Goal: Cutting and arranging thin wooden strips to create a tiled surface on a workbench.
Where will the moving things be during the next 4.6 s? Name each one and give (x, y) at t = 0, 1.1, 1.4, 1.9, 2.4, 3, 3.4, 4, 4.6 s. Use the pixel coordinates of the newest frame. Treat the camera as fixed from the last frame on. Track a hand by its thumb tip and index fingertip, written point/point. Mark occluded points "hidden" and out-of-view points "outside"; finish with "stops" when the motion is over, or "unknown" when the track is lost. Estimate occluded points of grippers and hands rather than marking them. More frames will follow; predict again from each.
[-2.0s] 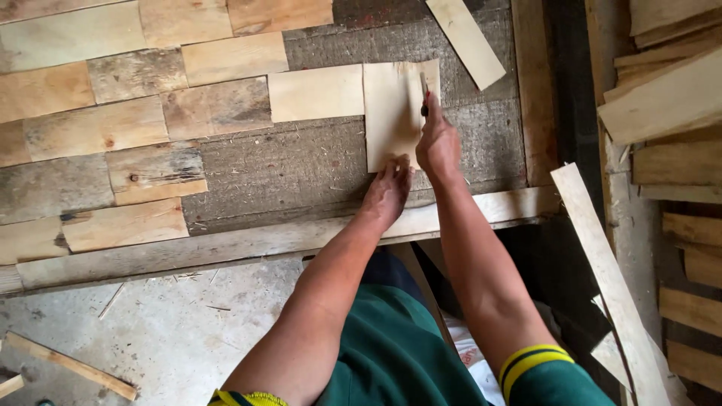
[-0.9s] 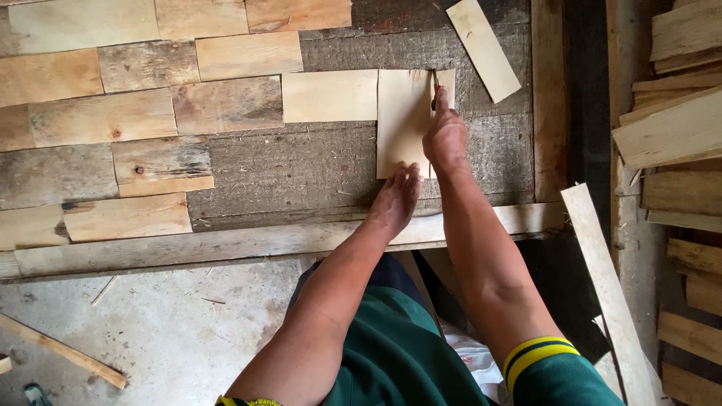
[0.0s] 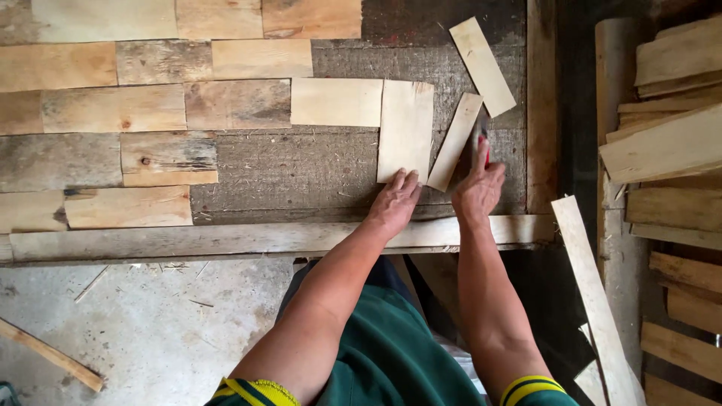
red utility knife: (482, 141) (472, 158) stops
wide pale veneer rectangle: (405, 131) (402, 145) (402, 143) (285, 192) (252, 172) (244, 161) stops
left hand: (404, 197)/(421, 180) (385, 187)/(385, 183) (383, 198)/(378, 196) (262, 209)/(264, 208) (237, 204)/(238, 204) (194, 189)/(193, 169) (202, 189)/(198, 169) (215, 191)/(199, 165) (211, 191)/(196, 167)
right hand: (472, 182)/(489, 142) (401, 202)/(420, 177) (408, 200)/(418, 186) (343, 195)/(350, 169) (295, 177)/(300, 164) (284, 162)/(291, 150) (288, 161)/(296, 152) (284, 163)/(292, 157) (287, 168)/(296, 147)

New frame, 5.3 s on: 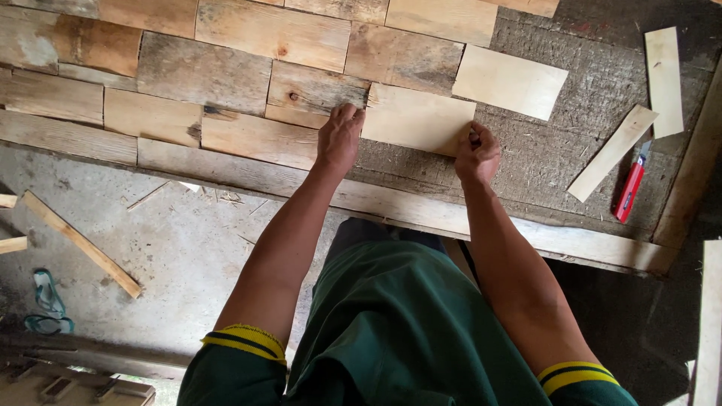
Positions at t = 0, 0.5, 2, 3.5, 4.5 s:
left hand: (352, 126)/(360, 112) (361, 125)/(365, 108) (430, 119)/(431, 84) (443, 131)/(441, 91) (458, 215)/(462, 187)
right hand: (461, 134)/(470, 125) (500, 131)/(514, 114) (516, 113)/(517, 60) (586, 170)/(603, 156) (573, 210)/(594, 197)

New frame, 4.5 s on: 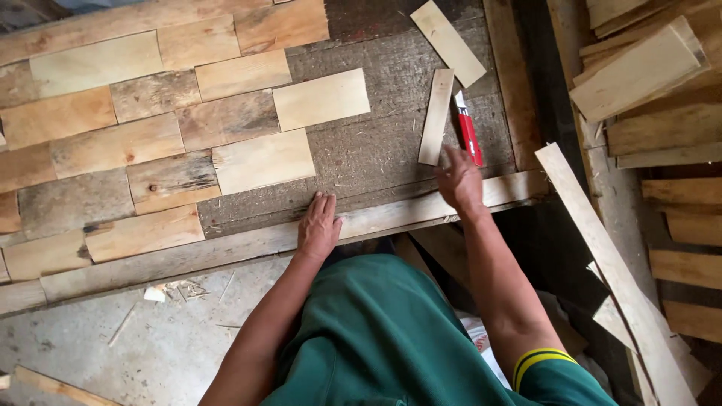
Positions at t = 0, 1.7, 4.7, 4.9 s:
long wide veneer sheet: hidden hidden (532, 116) (399, 100)
left hand: (342, 219)/(332, 194) (341, 211)/(330, 193) (334, 209)/(319, 192) (309, 214)/(320, 207)
right hand: (440, 165)/(449, 145) outside (600, 104)/(587, 103) (453, 131)/(448, 131)

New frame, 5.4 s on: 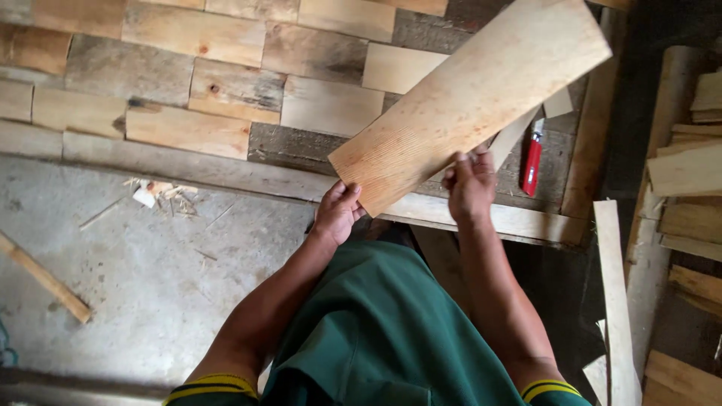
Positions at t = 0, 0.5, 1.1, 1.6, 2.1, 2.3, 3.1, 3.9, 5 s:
red utility knife: (532, 160) (532, 160) (547, 154) stops
pale veneer strip with small knot: (557, 101) (557, 101) (557, 101) (557, 101) (557, 101) (557, 101) (557, 101) (557, 101) (554, 65)
long wide veneer sheet: (472, 99) (352, 55) (390, 89) (478, 91) (503, 88) (489, 90) (228, 23) (217, 16) (188, 70)
left hand: (357, 187)/(361, 181) (299, 153)/(300, 147) (308, 175)/(312, 169) (361, 173)/(364, 169) (388, 177)/(393, 173) (384, 180)/(388, 177) (175, 108)/(180, 103) (164, 75)/(169, 71) (249, 162)/(245, 160)
right hand: (462, 154)/(467, 149) (490, 164)/(508, 154) (533, 162)/(550, 161) (526, 157)/(541, 156) (477, 147)/(473, 141) (473, 145)/(469, 139) (408, 183)/(410, 171) (413, 193)/(416, 184) (567, 118)/(572, 114)

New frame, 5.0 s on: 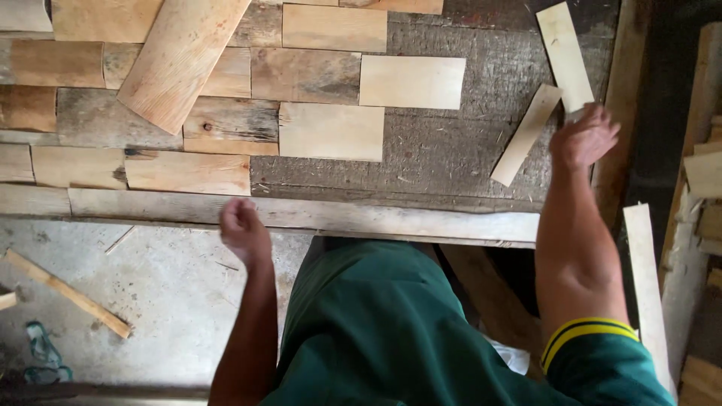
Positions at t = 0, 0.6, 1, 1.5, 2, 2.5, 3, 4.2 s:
pale veneer strip with small knot: (565, 58) (578, 35) (415, 127) (296, 194) (305, 175) (310, 172) (306, 175) (300, 178)
left hand: (243, 203)/(238, 200) (293, 210)/(290, 204) (328, 181)/(334, 169) (272, 194)/(274, 189) (259, 186)/(261, 187) (251, 202)/(237, 183) (255, 201)/(242, 181) (249, 201)/(247, 186)
right hand: (581, 114)/(586, 108) (574, 80)/(599, 58) (459, 141)/(452, 139) (350, 198)/(351, 190) (354, 182)/(358, 181) (356, 177)/(360, 176) (352, 178)/(356, 177) (346, 184)/(354, 181)

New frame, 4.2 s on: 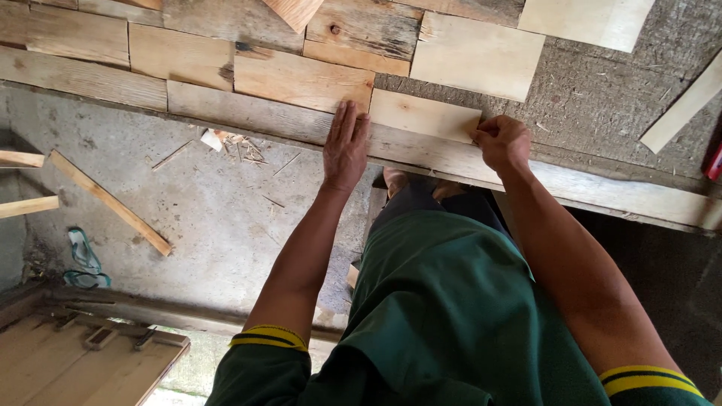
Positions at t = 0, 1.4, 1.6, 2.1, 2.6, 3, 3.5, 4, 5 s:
red utility knife: (715, 160) (715, 160) (715, 160) (715, 160) outside outside (679, 152) (702, 156) outside
narrow pale veneer strip: (687, 103) (720, 106) (711, 104) (683, 113) (675, 122) (675, 122) (668, 122) (666, 124) (627, 165)
pale veneer strip with small knot: (425, 116) (444, 126) stops
left hand: (363, 132)/(366, 114) (466, 163)/(460, 131) (471, 166)/(468, 140) (531, 181)/(534, 161) (593, 187)/(601, 174) (622, 162)/(620, 157) (642, 173)/(648, 158) (626, 158)/(628, 145) (592, 165)/(594, 163)
right hand: (472, 132)/(479, 131) (650, 146)/(689, 150) (643, 142)/(677, 148) (649, 150)/(643, 157) (710, 165)/outside (718, 165)/outside (668, 154)/(667, 151) (688, 157)/(689, 160) (670, 110)/(692, 101)

